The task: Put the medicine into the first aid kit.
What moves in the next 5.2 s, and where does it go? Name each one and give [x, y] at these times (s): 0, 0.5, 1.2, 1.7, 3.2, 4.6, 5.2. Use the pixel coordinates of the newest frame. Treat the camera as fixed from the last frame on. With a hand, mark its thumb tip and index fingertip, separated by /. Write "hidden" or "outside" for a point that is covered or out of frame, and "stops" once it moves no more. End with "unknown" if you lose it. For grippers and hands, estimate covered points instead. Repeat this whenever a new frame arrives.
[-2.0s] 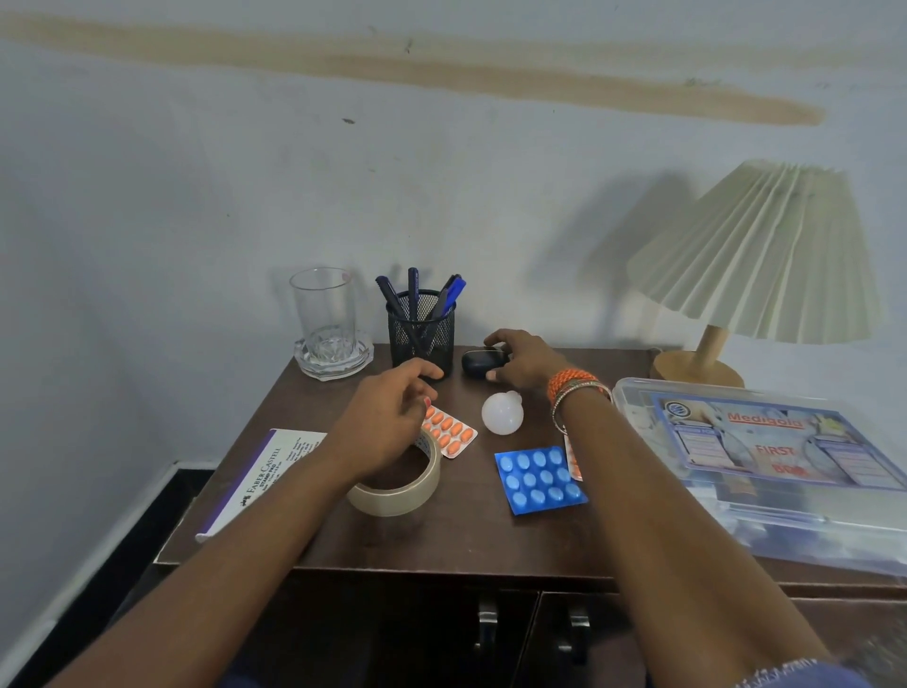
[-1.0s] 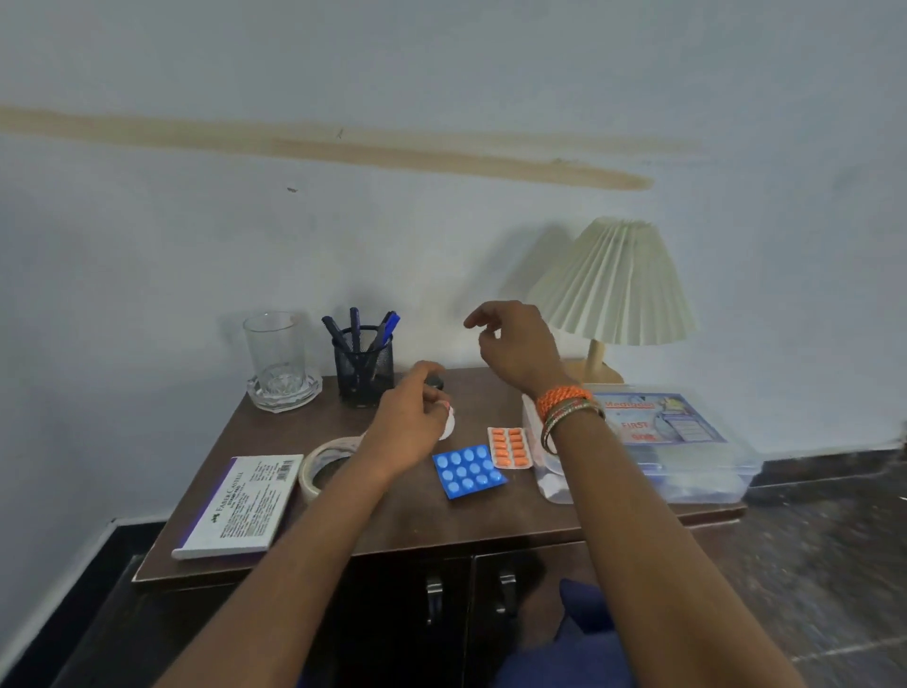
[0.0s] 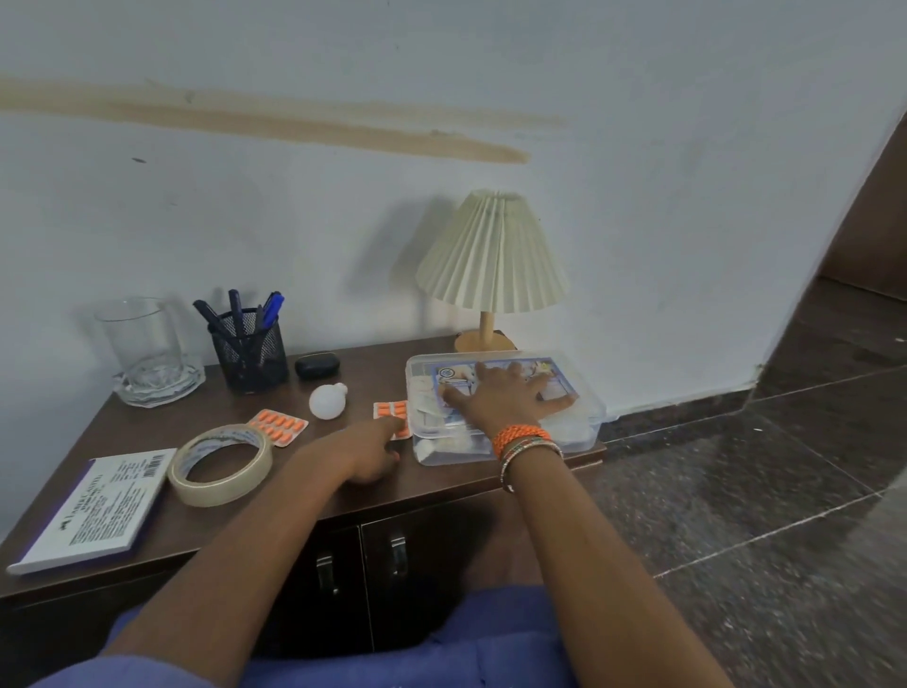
clear plastic first aid box: [503, 406] [462, 404] [446, 400] [448, 404] [443, 430] [467, 419] [461, 424]
blue pill blister pack: [313, 462] [297, 489] [264, 471] stops
orange pill blister pack: [393, 416] [348, 428] [339, 429] stops
white light bulb: [327, 400] [317, 396] [300, 396] stops
left hand: [397, 450]/[405, 413] [349, 438]/[360, 403] [392, 439]/[402, 401] [366, 452]/[383, 402] [402, 362]/[397, 351] [368, 422]/[365, 388] [332, 393]/[335, 380]
right hand: [439, 388]/[479, 368] [393, 386]/[445, 366] [424, 430]/[441, 404] [497, 434]/[460, 382] [507, 388]/[485, 364] [524, 299]/[519, 266] [491, 308]/[486, 254]

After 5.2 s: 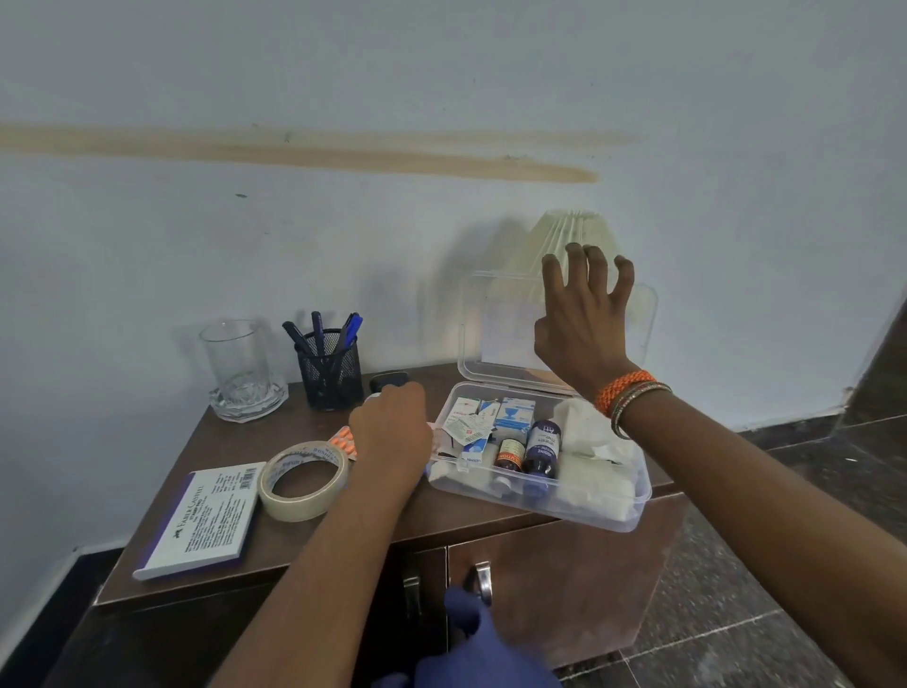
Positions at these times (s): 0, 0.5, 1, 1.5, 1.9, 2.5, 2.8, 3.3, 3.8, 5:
blue pill blister pack: [371, 482] [371, 482] [371, 489] [406, 424] [514, 417] [599, 456] [591, 481] [604, 489] stops
orange pill blister pack: [343, 441] [343, 441] [343, 441] [343, 441] [343, 441] [343, 441] [343, 441] [343, 441] [343, 441] [422, 392]
left hand: [411, 409]/[412, 396] [349, 419]/[373, 394] [347, 455]/[368, 429] [376, 402]/[386, 401] [482, 417]/[482, 415] [515, 446]/[529, 443] [513, 449]/[528, 453] [435, 405]/[449, 399] [319, 445]/[341, 405] [407, 401]/[409, 403]
right hand: [566, 325]/[562, 271] [407, 376]/[407, 369] [372, 499]/[367, 440] [413, 396]/[428, 376] [517, 405]/[522, 383] [601, 439]/[592, 422] [596, 466]/[597, 447] [534, 402]/[529, 398] [374, 435]/[381, 425] [430, 367]/[450, 347]

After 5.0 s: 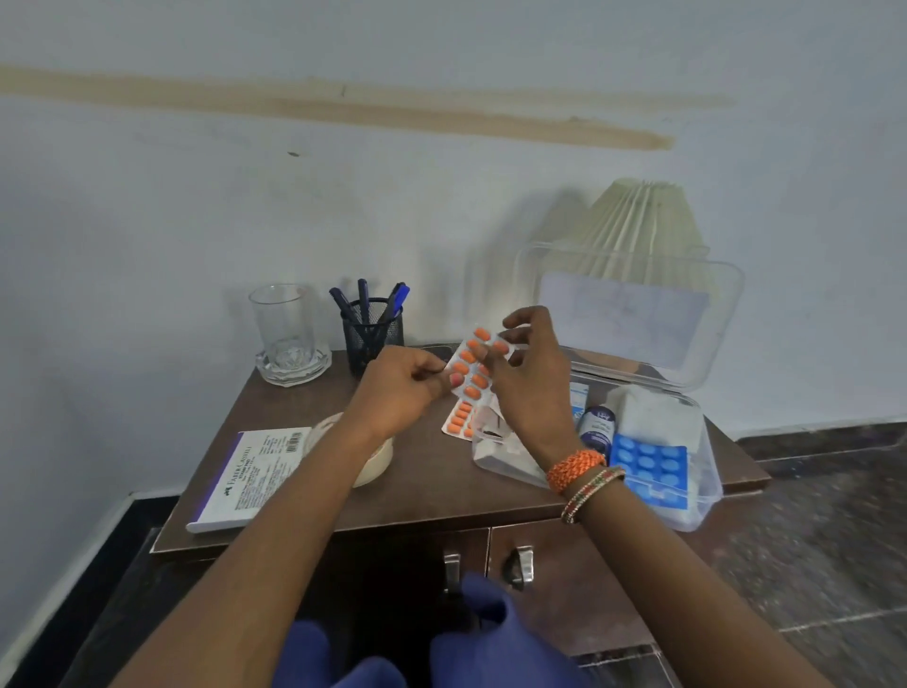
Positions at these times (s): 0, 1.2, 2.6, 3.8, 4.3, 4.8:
orange pill blister pack: [476, 363] [675, 421] [668, 473] stops
orange pill blister pack: [462, 418] [462, 418] [462, 418] [458, 427] [482, 370] [657, 428]
left hand: [459, 372]/[459, 374] [648, 425]/[655, 399] [450, 396]/[473, 373] [419, 408]/[436, 371] [470, 383]/[468, 380] [595, 430]/[609, 426]
right hand: [484, 338]/[506, 319] [678, 390]/[686, 391] [536, 381]/[530, 382] [453, 432]/[460, 387] [491, 346]/[487, 345] [671, 396]/[678, 391]

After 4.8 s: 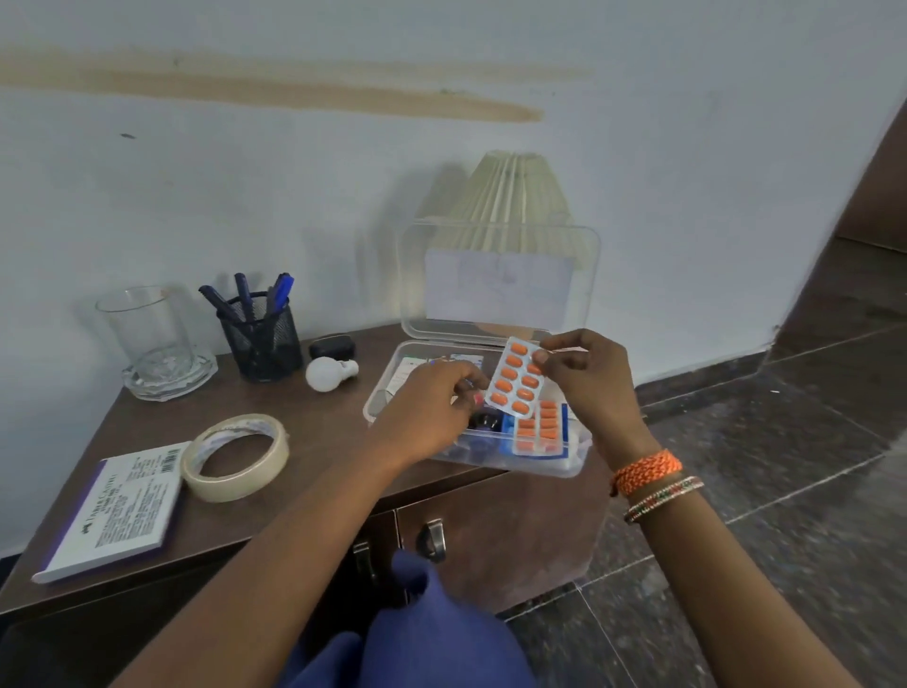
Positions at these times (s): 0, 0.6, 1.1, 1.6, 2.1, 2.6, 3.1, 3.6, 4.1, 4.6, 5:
orange pill blister pack: [517, 377] [541, 428] [549, 429] [543, 430] [543, 430] [543, 430] [543, 430] [543, 430] [543, 430] hidden hidden
left hand: [474, 390]/[488, 384] [477, 412]/[512, 405] [479, 420]/[523, 410] [421, 354]/[436, 329] [401, 342]/[413, 312] [363, 318]/[361, 302] [366, 385]/[375, 372] [386, 410]/[381, 380] [434, 416]/[431, 398] [429, 425]/[450, 385] [432, 421]/[451, 375]
right hand: [538, 348]/[544, 343] [545, 406]/[538, 404] [589, 398]/[544, 391] [587, 308]/[606, 293] [597, 247]/[579, 252] [584, 380]/[580, 354] [571, 444]/[565, 406] [600, 426]/[575, 392] [567, 416]/[560, 386] [563, 417]/[549, 384] [567, 452]/[550, 410]

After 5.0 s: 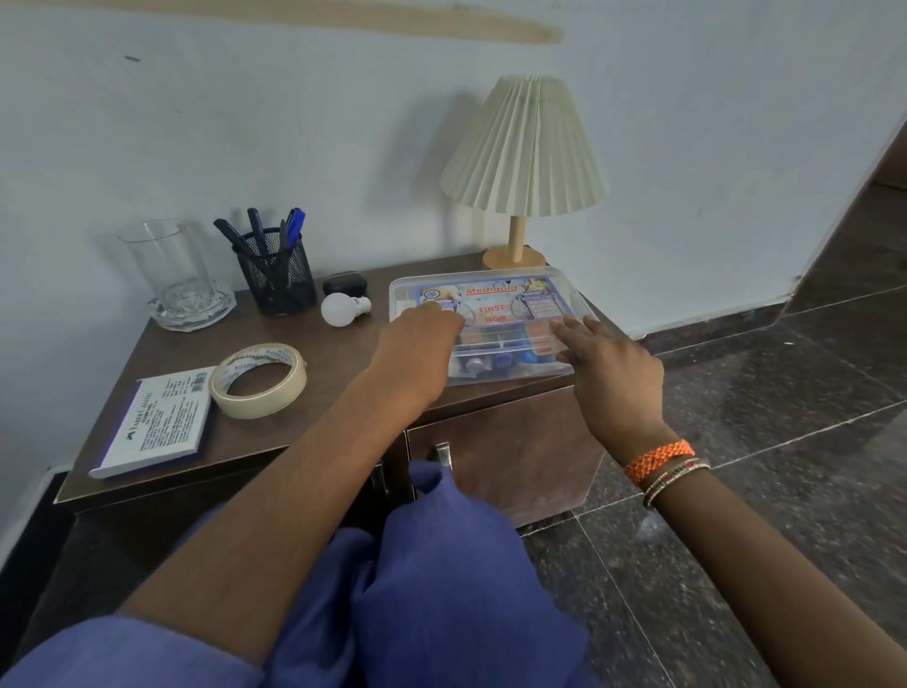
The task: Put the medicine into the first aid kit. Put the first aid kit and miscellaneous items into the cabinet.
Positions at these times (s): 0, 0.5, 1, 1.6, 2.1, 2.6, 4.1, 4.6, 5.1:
clear plastic first aid box: [492, 323] [496, 323] [494, 322] [518, 321] [550, 313] [534, 312] stops
brown cabinet door with metal handle: [510, 457] [510, 457] [510, 457] [510, 457] [510, 457] [510, 457] [546, 510] [585, 553] [705, 574]
left hand: [444, 346]/[462, 304] [381, 325]/[407, 308] [375, 347]/[389, 347] [427, 342]/[429, 340] [481, 338]/[471, 343] [451, 369]/[449, 357] [421, 466]/[450, 486] [512, 496]/[535, 522] [624, 508]/[636, 481]
right hand: [570, 379]/[556, 340] [433, 345]/[442, 316] [424, 355]/[411, 319] [472, 366]/[453, 335] [521, 361]/[503, 332] [482, 409]/[473, 412] [530, 435]/[576, 449] [549, 465]/[624, 416] [719, 474]/[697, 443]

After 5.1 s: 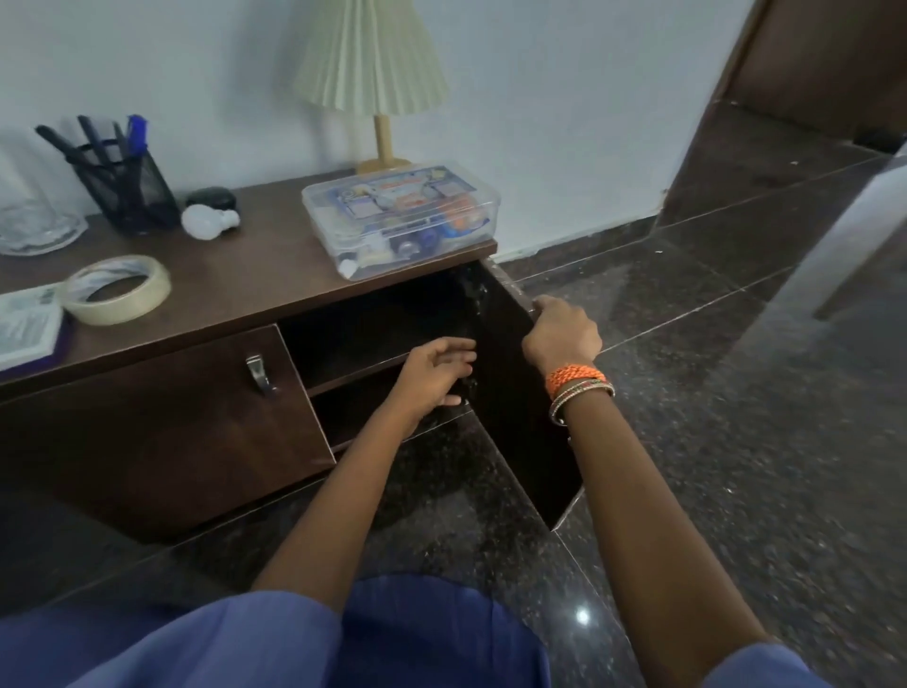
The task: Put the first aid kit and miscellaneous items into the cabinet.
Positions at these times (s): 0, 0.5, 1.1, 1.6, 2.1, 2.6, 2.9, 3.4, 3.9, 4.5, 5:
clear plastic first aid box: [401, 218] [401, 218] [401, 218] [401, 218] [401, 218] [401, 218] [401, 218] [401, 218] [401, 218] [401, 218] [386, 206]
brown cabinet door with metal handle: [522, 397] [526, 373] [484, 361] stops
brown cabinet door with metal handle: [163, 440] [163, 440] [152, 415] [170, 448] [158, 500] [159, 517] [105, 559] outside outside stops
left hand: [468, 363]/[479, 342] [439, 356]/[448, 338] [249, 354]/[260, 343] [111, 379]/[69, 425] [150, 422]/[68, 447] [140, 451]/[120, 449] [87, 504]/[91, 492] outside outside [305, 236]/[247, 215] [359, 241]/[328, 210]
right hand: [544, 329]/[532, 309] [539, 313]/[527, 281] [284, 344]/[295, 316] [257, 405]/[257, 391] [238, 465]/[219, 477] [66, 451]/[13, 470] [23, 482]/[5, 470] outside outside [399, 150]/[398, 139] [462, 172]/[481, 189]

